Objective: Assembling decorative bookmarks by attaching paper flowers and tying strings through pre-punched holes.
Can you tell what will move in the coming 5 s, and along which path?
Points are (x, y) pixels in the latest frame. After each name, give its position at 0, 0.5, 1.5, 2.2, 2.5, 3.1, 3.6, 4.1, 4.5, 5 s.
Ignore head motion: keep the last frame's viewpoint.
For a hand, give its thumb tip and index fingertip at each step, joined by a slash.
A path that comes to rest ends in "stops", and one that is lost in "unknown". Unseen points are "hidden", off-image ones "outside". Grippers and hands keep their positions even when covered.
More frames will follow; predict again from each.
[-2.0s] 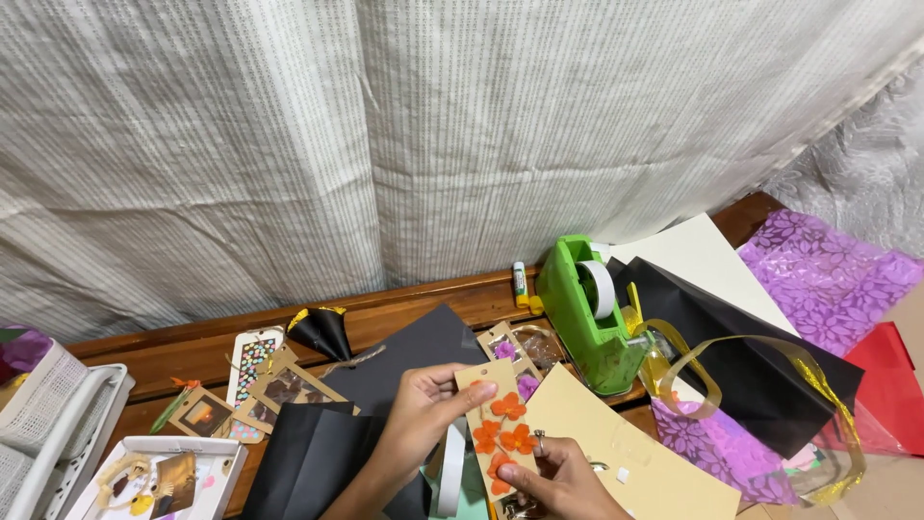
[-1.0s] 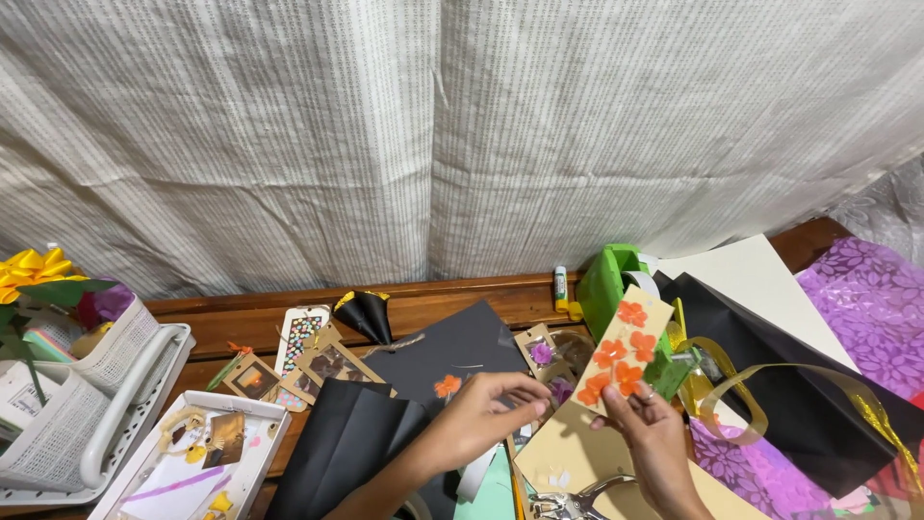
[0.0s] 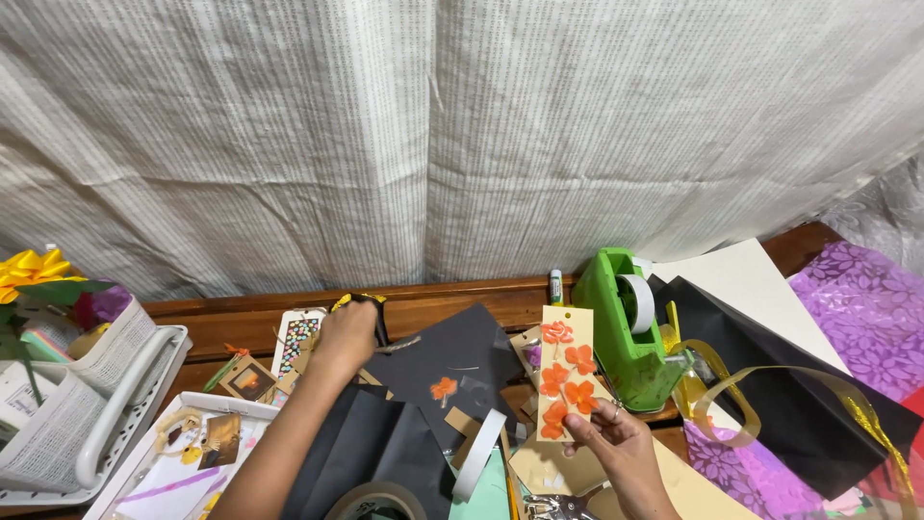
cream bookmark with orange flowers: (566, 374) (564, 375) (538, 403) (540, 406) (541, 404) (454, 501) (454, 501) (454, 501) (415, 473) (527, 507)
piece of jute twine: (393, 347) (360, 295) (488, 311) (546, 346) (547, 345) (558, 402) (537, 389) (568, 394) (654, 370) (671, 376)
left hand: (355, 332)/(365, 328) (355, 305)/(353, 312) (489, 332)/(523, 327) (523, 355)/(523, 340) (525, 351)/(523, 338) (566, 401)/(571, 400) (541, 368)/(545, 370) (575, 431)/(577, 427) (494, 493)/(509, 472) (518, 498)/(515, 499)
right hand: (570, 416)/(572, 416) (569, 418)/(572, 417) (545, 448)/(547, 447) (542, 446)/(552, 449) (544, 444)/(553, 447) (580, 439)/(564, 404) (559, 456)/(554, 454) (597, 403)/(564, 374) (664, 359)/(643, 328) (683, 378)/(671, 364)

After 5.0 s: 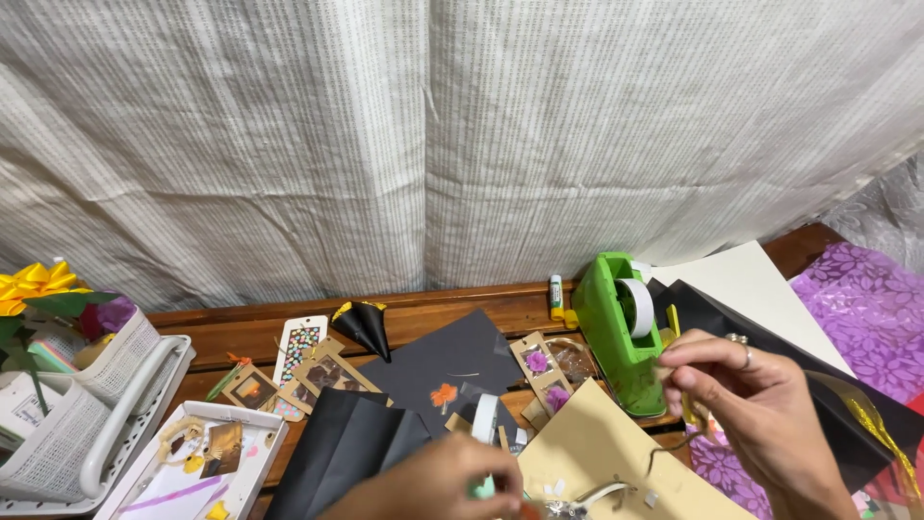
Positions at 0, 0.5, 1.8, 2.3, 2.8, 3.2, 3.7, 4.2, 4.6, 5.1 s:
cream bookmark with orange flowers: (523, 511) (512, 377) (543, 444) (542, 442) (541, 444) (540, 445) (533, 449) (526, 457) (527, 464) (533, 428)
piece of jute twine: (664, 378) (652, 397) (579, 390) (596, 418) (576, 384) (560, 385) (603, 371) (606, 383) (606, 383) (484, 310)
left hand: (516, 503)/(513, 504) (495, 320)/(489, 297) (560, 420)/(570, 385) (557, 412)/(565, 375) (560, 413)/(560, 375) (557, 417)/(562, 375) (548, 421)/(560, 367) (547, 443)/(575, 379) (541, 473)/(600, 421) (533, 396)/(532, 308)
right hand: (676, 381)/(664, 366) (637, 376)/(634, 374) (585, 408)/(572, 391) (586, 408)/(579, 379) (591, 391)/(571, 375) (560, 405)/(559, 387) (664, 364)/(657, 358) (654, 338)/(650, 337) (640, 339)/(637, 336) (566, 384)/(553, 339)

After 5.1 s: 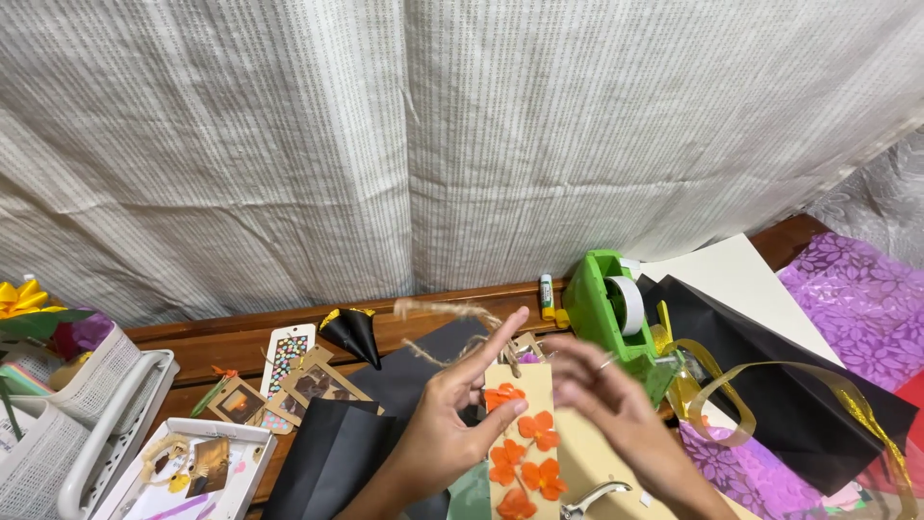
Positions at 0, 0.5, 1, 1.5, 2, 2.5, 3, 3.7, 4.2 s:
cream bookmark with orange flowers: (523, 442) (550, 439) (635, 379) (640, 363) (504, 385) (441, 343) (440, 343) (450, 369) (471, 394)
piece of jute twine: (469, 318) (479, 337) (296, 335) (280, 358) (271, 367) stops
kraft bookmark with purple flowers and ribbon: (528, 355) (528, 355) (528, 355) (528, 355) (528, 355) (532, 377) (544, 370) (578, 299) (483, 440)
left hand: (525, 404)/(521, 313) (477, 352)/(480, 310) (291, 279)/(304, 264) (274, 328)/(254, 323) (513, 390)/(519, 377) (443, 338)/(452, 324) (438, 336)/(451, 323) (451, 351)/(403, 266) (473, 343)/(502, 385)
right hand: (560, 388)/(545, 342) (554, 413)/(533, 390) (653, 344)/(634, 319) (659, 330)/(649, 321) (552, 358)/(532, 349) (527, 369)/(544, 368) (560, 355)/(552, 356) (579, 288)/(583, 249) (517, 413)/(533, 345)

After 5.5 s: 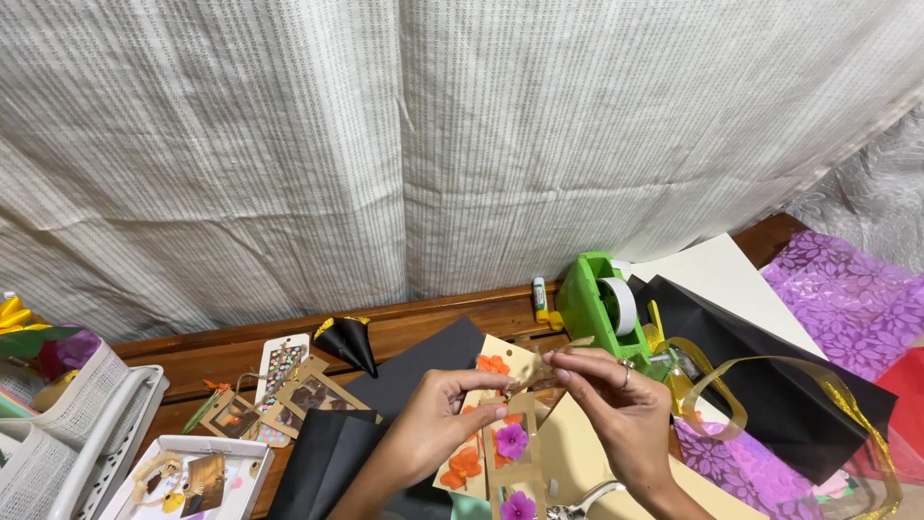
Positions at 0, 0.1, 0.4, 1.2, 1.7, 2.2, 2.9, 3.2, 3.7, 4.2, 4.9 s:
cream bookmark with orange flowers: (484, 419) (482, 419) (483, 419) (491, 495) stops
kraft bookmark with purple flowers and ribbon: (514, 469) (513, 474) (514, 475) (512, 482) (515, 444) (509, 464) (553, 441) (527, 418) (515, 451) (522, 473) (537, 440)
left hand: (510, 407)/(519, 385) (513, 409)/(522, 391) (514, 414)/(520, 396) (524, 485)/(541, 397) (506, 381)/(520, 378) (502, 380)/(518, 378) (541, 446)/(543, 446) (509, 393)/(517, 429) (523, 436)/(525, 423) (512, 396)/(518, 379) (514, 405)/(521, 389)
right hand: (561, 377)/(555, 358) (557, 378)/(553, 362) (564, 378)/(545, 362) (531, 452)/(529, 452) (552, 408)/(539, 399) (559, 400)/(554, 405) (513, 410)/(504, 341) (533, 394)/(513, 357) (562, 399)/(525, 389) (514, 407)/(496, 389) (552, 379)/(537, 358)

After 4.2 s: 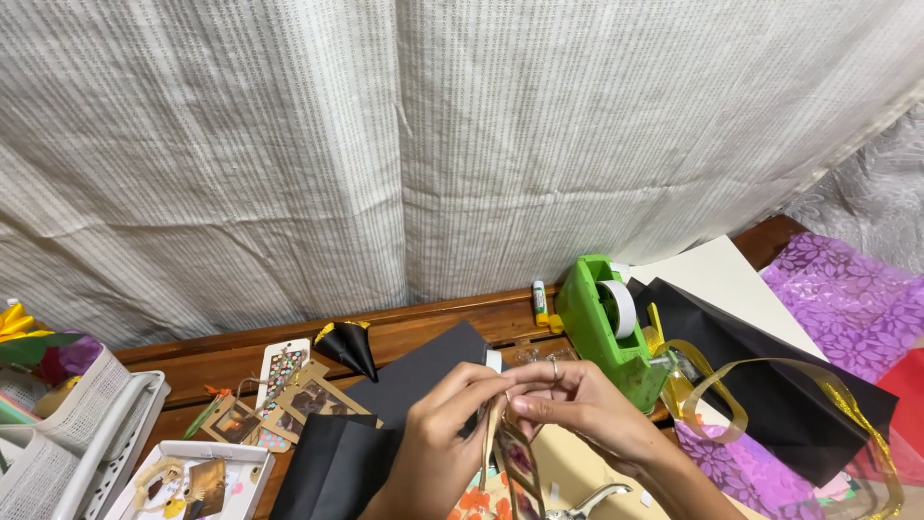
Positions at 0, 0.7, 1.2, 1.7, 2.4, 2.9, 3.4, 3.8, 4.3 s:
kraft bookmark with purple flowers and ribbon: (520, 474) (532, 443) (516, 397) (487, 389) (534, 477) (524, 453) (539, 456) (528, 468) (525, 478)
left hand: (511, 397)/(517, 381) (513, 406)/(520, 390) (522, 414)/(516, 405) (537, 433)/(522, 446) (533, 424)/(524, 430) (498, 385)/(492, 380) (501, 394)/(495, 427) (517, 411)/(526, 404) (505, 388)/(516, 383)
right hand: (513, 408)/(495, 391) (551, 380)/(536, 359) (610, 338)/(601, 343) (579, 341)/(570, 343) (575, 372)/(527, 325) unknown

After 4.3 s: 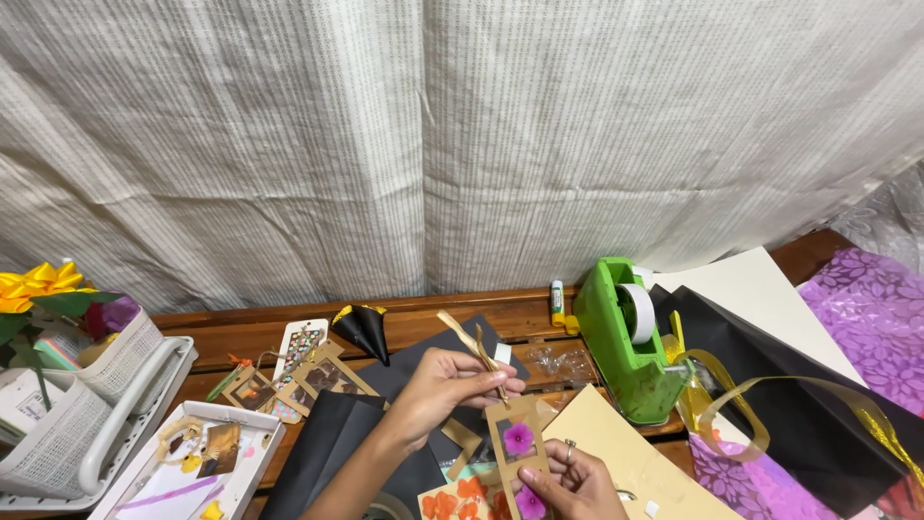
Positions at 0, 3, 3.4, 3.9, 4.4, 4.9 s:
kraft bookmark with purple flowers and ribbon: (523, 467) (545, 393) (480, 296) (477, 289) (518, 265) (521, 268)
long-window kraft bookmark with brown petals: (335, 380) (328, 322) (425, 341) (438, 360) (481, 336) (496, 345)
kraft bookmark with yellow butterfly: (300, 396) (295, 342) (395, 330) (404, 326) (418, 358) (415, 369)
left hand: (507, 373)/(520, 371) (311, 300)/(303, 288) (423, 326)/(408, 307) (406, 298)/(415, 302) (399, 311)/(420, 315) (395, 300)/(432, 310)
right hand: (520, 471)/(513, 458) (550, 424)/(542, 414) (475, 323)/(477, 311) (468, 317)/(471, 317) (506, 298)/(509, 289) (516, 299)/(515, 286)

